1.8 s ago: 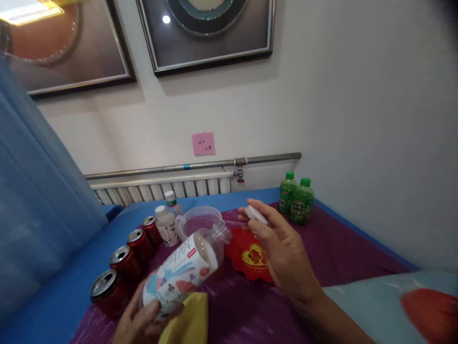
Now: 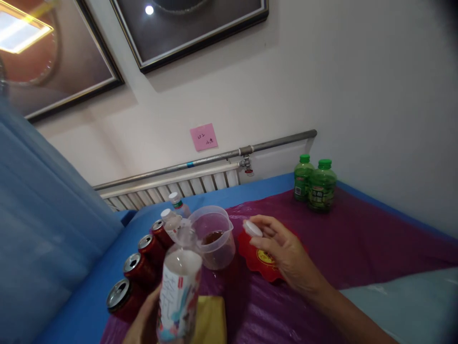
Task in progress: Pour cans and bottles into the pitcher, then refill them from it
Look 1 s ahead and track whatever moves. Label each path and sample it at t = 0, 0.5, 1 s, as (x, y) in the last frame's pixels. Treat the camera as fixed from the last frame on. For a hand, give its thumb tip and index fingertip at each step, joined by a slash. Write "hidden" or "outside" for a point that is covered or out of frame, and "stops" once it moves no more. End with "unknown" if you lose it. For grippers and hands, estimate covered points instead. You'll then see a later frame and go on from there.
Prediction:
white bottle cap: (252, 228) (242, 258) (209, 283)
right hand: (250, 237)/(249, 223) (244, 277)/(236, 251) (239, 314)/(227, 250)

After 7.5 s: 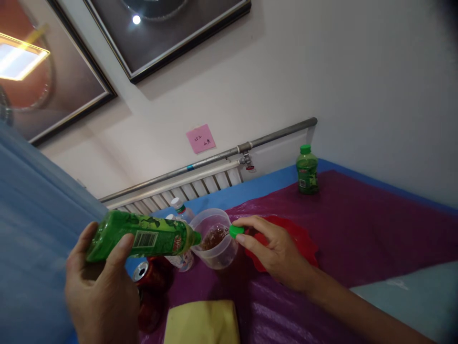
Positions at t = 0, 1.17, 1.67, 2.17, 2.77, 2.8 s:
green tea bottle: (143, 237) (159, 270) (190, 295) (225, 325) (192, 298) (185, 291)
green bottle cap: (237, 230) (235, 232) (229, 240) (218, 270) (185, 263) (178, 259)
left hand: (130, 229)/(94, 224) (157, 295)/(142, 263) unknown
right hand: (239, 234)/(231, 226) (238, 235)/(231, 227) (235, 245)/(225, 235) (226, 277)/(214, 263) (221, 297)/(202, 264) (222, 293)/(203, 264)

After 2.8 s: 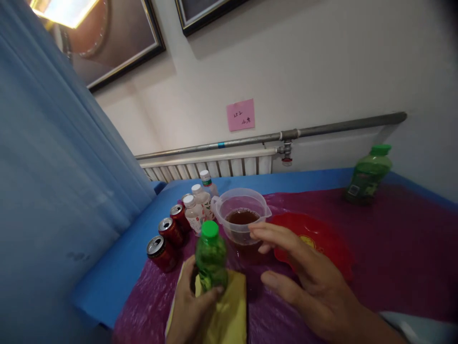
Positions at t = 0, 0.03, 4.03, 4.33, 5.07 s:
green tea bottle: (212, 260) (206, 252) (181, 231) stops
green bottle cap: (210, 229) (203, 225) hidden (174, 213) (174, 213)
green tea bottle: (369, 176) (369, 176) (174, 210) (187, 189) (200, 180)
green bottle cap: (381, 150) (381, 150) (341, 196) (339, 199) (337, 201)
left hand: (218, 282)/(205, 252) (215, 276)/(201, 249) (176, 202)/(147, 190) (222, 173)/(169, 154) (255, 159)/(199, 132)
right hand: (263, 270)/(253, 234) (264, 267)/(253, 234) (342, 196)/(326, 190) (341, 200)/(325, 194) (340, 202)/(325, 195)

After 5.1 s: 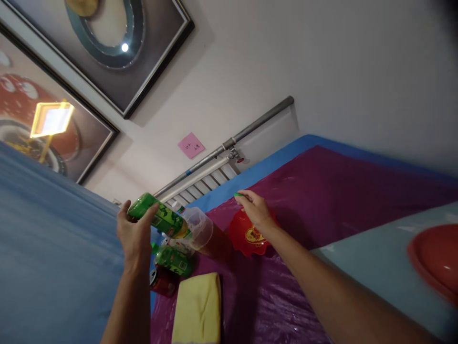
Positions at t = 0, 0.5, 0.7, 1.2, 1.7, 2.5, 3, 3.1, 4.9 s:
green tea bottle: (160, 217) (159, 216) (159, 215) (160, 210) (151, 244) (172, 259) (180, 259) (181, 264) (185, 254)
green bottle cap: (238, 195) (239, 195) (240, 196) (240, 197) (240, 196) (230, 205) (222, 207) (212, 211) (171, 240)
right hand: (237, 195)/(235, 192) (238, 196)/(236, 193) (239, 197)/(237, 194) (240, 197)/(238, 194) (238, 198)/(237, 194) (232, 206)/(233, 203) (224, 208)/(226, 204) (215, 215)/(215, 209) (215, 217)/(217, 212)

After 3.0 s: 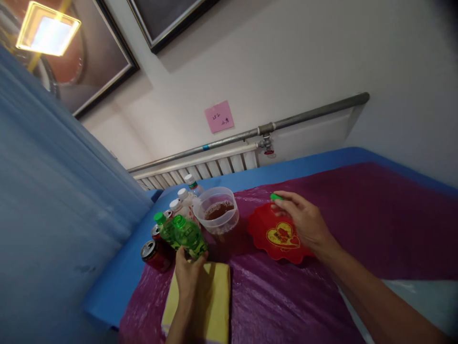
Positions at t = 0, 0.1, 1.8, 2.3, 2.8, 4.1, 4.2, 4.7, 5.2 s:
green bottle cap: (276, 198) (269, 200) (181, 215) (179, 217) (177, 220) (177, 220) (177, 220) hidden hidden
orange pitcher lid: outside outside outside outside outside (271, 298) (248, 275) (203, 196) (215, 201)
right hand: (274, 199)/(273, 195) (267, 206)/(263, 198) (271, 209)/(270, 202) (363, 250)/(355, 241) outside (328, 304)/(302, 287) (333, 291)/(305, 273) (304, 194)/(300, 192) (314, 199)/(310, 197)

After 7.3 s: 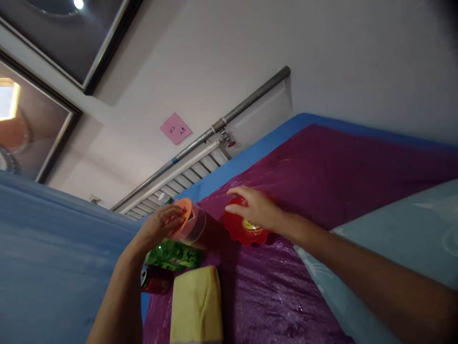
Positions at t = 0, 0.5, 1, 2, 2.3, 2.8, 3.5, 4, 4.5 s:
left hand: (183, 217)/(185, 217) (183, 218)/(184, 217) (183, 218)/(183, 214) (183, 217)/(186, 214) (174, 216)/(183, 213) (179, 252)/(166, 235) outside/(103, 338) (98, 288)/(139, 295) (135, 254)/(137, 249)
right hand: (227, 205)/(225, 195) (191, 242)/(189, 202) (190, 241)/(190, 200) (192, 241)/(192, 201) (198, 236)/(193, 207) (217, 262)/(213, 242) outside/(222, 290) (250, 238)/(247, 257) (235, 224)/(241, 226)

